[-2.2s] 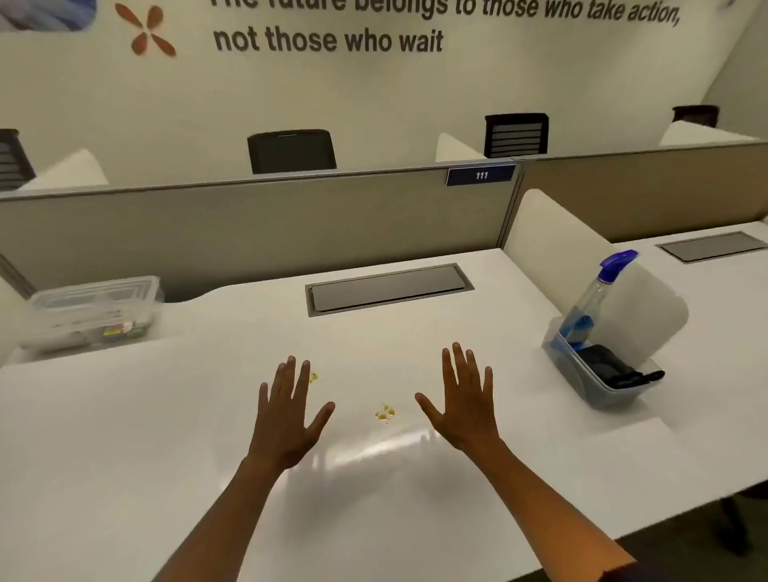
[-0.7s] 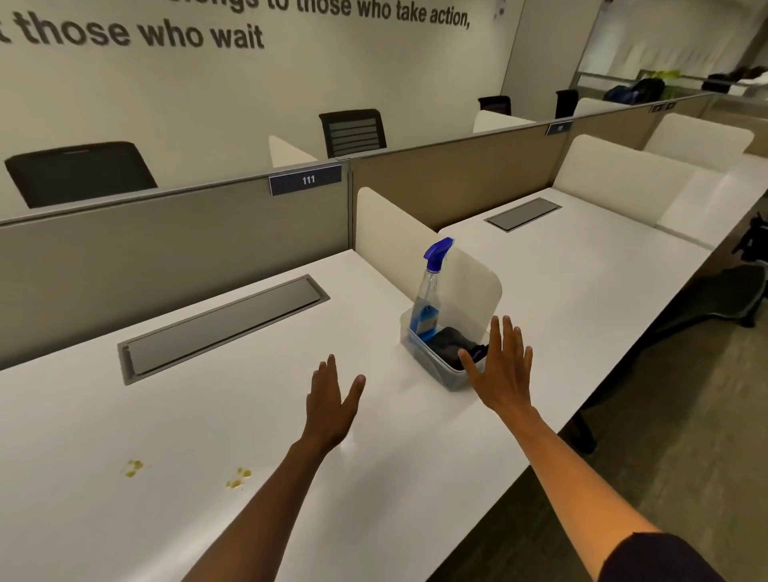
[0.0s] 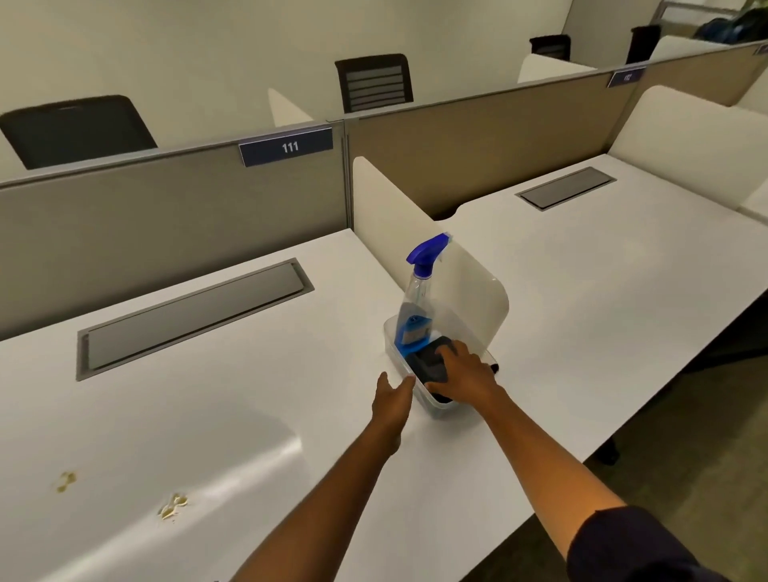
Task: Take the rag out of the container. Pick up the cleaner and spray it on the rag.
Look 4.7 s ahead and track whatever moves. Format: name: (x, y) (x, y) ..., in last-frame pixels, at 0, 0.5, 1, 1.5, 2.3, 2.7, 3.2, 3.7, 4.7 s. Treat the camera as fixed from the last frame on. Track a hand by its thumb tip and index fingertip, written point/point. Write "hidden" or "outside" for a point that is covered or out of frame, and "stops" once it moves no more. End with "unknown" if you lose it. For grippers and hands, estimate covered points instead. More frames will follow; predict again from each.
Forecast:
dark grey rag: (433, 365) (430, 364) (430, 360) (408, 336) (206, 451) (165, 466) (198, 441) (255, 404) (261, 390)
left hand: (410, 373)/(384, 373) (431, 395)/(415, 383) (413, 378)/(406, 383) (317, 356)/(346, 368) (156, 448)/(213, 434) (120, 478)/(149, 472) (170, 448)/(189, 438) (240, 405)/(251, 395) (246, 393)/(257, 385)
right hand: (419, 379)/(438, 350) (434, 382)/(439, 356) (437, 368)/(441, 341) (399, 339)/(403, 315) (238, 433)/(216, 430) (207, 456)/(190, 448) (264, 411)/(241, 423) (386, 314)/(413, 312) (413, 270)/(440, 258)

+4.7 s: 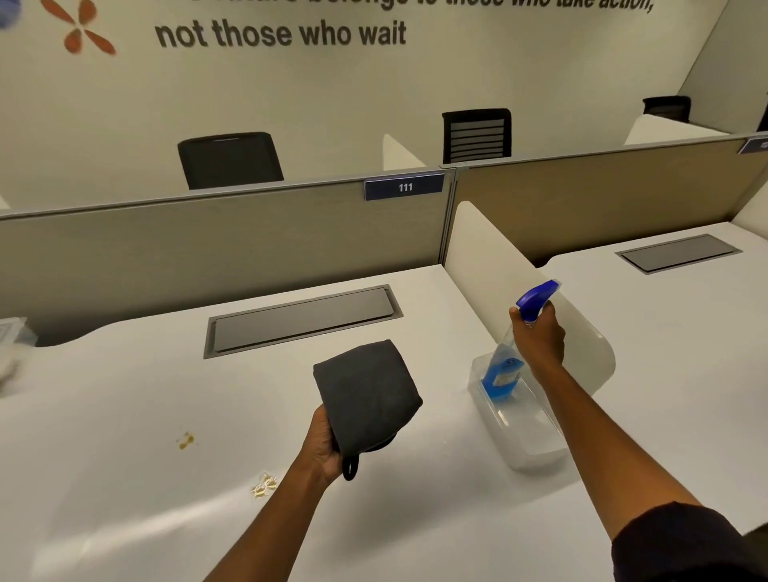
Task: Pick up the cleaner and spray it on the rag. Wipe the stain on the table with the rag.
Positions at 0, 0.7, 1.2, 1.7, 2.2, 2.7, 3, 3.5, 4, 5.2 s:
dark grey rag: (366, 397) (273, 382) (216, 387) (201, 387) (226, 382) (272, 381) (296, 381) (309, 383) (305, 388) (245, 434)
blue cleaner spray bottle: (514, 347) (415, 334) (280, 504) (275, 518) (295, 511) (381, 490) (450, 489) (533, 497) (536, 497) (540, 512)
left hand: (352, 397)/(362, 392) (256, 381)/(268, 376) (194, 386)/(217, 379) (173, 385)/(193, 381) (197, 381)/(217, 376) (254, 380)/(270, 373) (283, 382)/(294, 374) (297, 384)/(304, 377) (293, 389)/(302, 381) (232, 437)/(246, 428)
right hand: (513, 313)/(541, 305) (396, 269)/(393, 271) (216, 456)/(240, 442) (216, 471)/(230, 466) (242, 463)/(256, 462) (365, 452)/(357, 454) (444, 459)/(435, 456) (542, 471)/(529, 466) (550, 477)/(534, 468) (341, 525)/(334, 519)

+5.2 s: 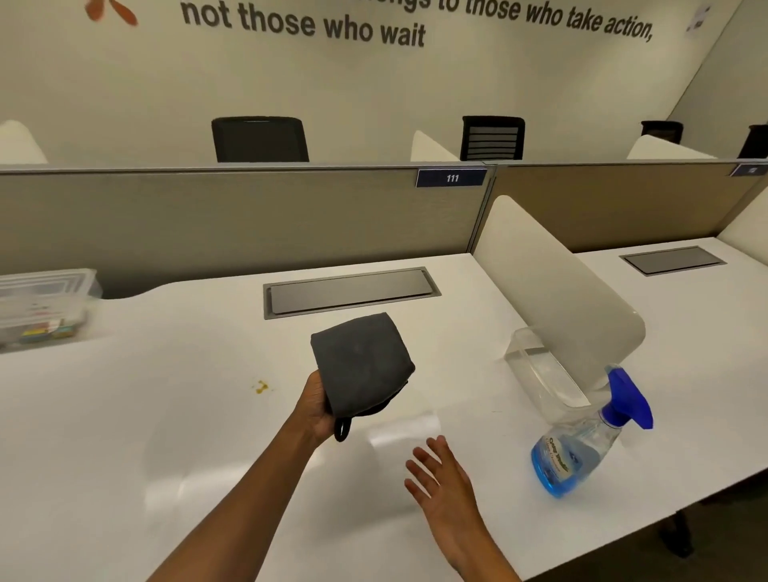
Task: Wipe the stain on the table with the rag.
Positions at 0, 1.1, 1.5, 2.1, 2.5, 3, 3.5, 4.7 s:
dark grey rag: (361, 364) (384, 411) (443, 403) (407, 426) (269, 422) (244, 471) (403, 386) (188, 424)
left hand: (350, 365)/(361, 358) (279, 411)/(269, 395) (174, 452)/(149, 428) (150, 463)/(132, 448) (144, 468)/(130, 447) (137, 467)/(121, 448) (128, 469)/(113, 448) (121, 473)/(111, 446)
right hand: (437, 441)/(421, 443) (399, 404)/(380, 396) (436, 411)/(455, 400) (398, 457)/(408, 418) (260, 449)/(262, 409) (242, 535)/(234, 477) (399, 408)/(404, 380) (194, 457)/(177, 418)

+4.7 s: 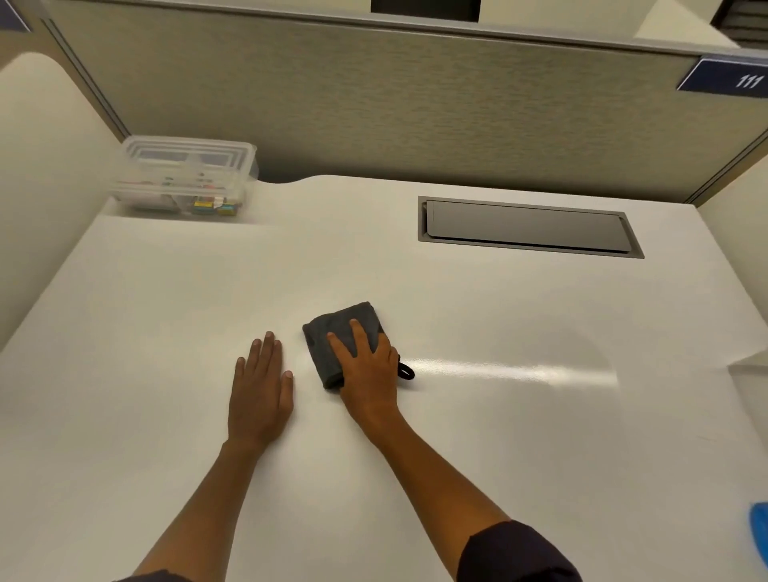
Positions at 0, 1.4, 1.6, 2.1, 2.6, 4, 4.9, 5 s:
dark grey rag: (344, 342) (293, 311) (285, 327) (448, 303) (576, 345) (391, 393) (582, 460) (521, 465)
left hand: (285, 374)/(274, 342) (245, 356)/(228, 323) (239, 370)/(223, 335) (259, 386)/(241, 350) (305, 386)/(287, 350) (268, 444)/(253, 411) (288, 481)/(271, 455) (286, 482)/(270, 457)
right hand: (347, 376)/(336, 333) (288, 341)/(279, 300) (278, 363)/(271, 317) (441, 328)/(442, 289) (554, 368)/(576, 336) (391, 427)/(380, 379) (561, 488)/(574, 442) (500, 494)/(514, 444)

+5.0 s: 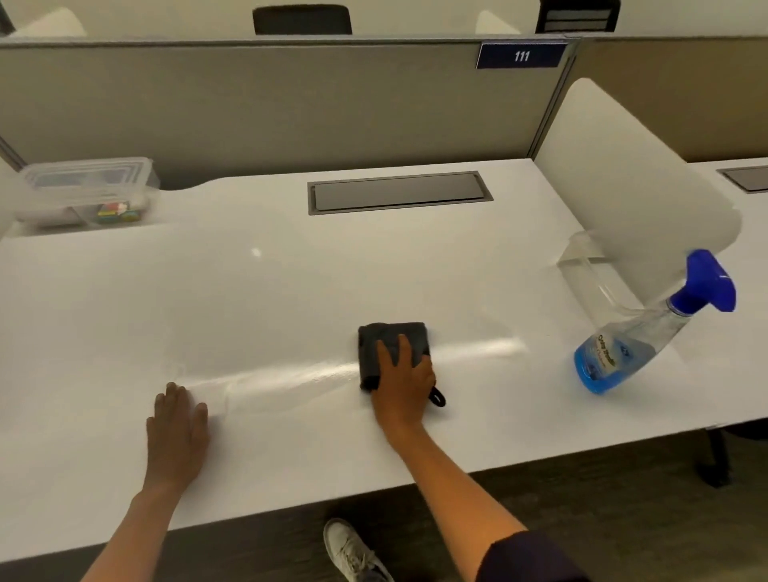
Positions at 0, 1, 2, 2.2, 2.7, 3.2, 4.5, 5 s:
dark grey rag: (394, 353) (453, 351) (527, 300) (457, 290) (384, 284) (495, 259) (184, 327) (214, 379)
left hand: (198, 408)/(186, 399) (215, 386)/(208, 396) (229, 345)/(212, 360) (224, 334)/(211, 346) (214, 336)/(194, 321) (147, 353)/(126, 346) (124, 377)/(101, 356) (150, 395)/(129, 372)
right hand: (382, 381)/(384, 337) (445, 380)/(450, 336) (503, 323)/(521, 292) (445, 313)/(449, 280) (388, 308)/(380, 274) (478, 278)/(494, 254) (192, 357)/(168, 321) (220, 415)/(196, 374)

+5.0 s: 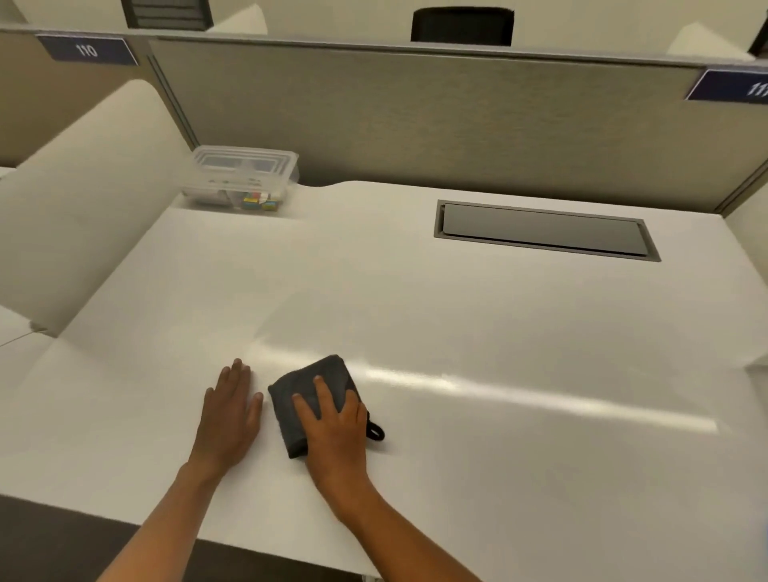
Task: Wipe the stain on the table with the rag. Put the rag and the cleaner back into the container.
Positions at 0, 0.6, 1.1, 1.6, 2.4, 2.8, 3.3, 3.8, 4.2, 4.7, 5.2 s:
dark grey rag: (316, 400) (481, 441) (669, 448) outside outside outside outside outside outside outside outside
left hand: (255, 396)/(242, 367) (323, 439)/(315, 405) (471, 422)/(461, 377) (582, 372)/(578, 335) (710, 367)/(689, 336) outside/(744, 352) outside outside outside outside outside
right hand: (313, 439)/(301, 391) (479, 488)/(483, 432) (702, 467)/(705, 447) outside outside outside outside outside outside outside outside

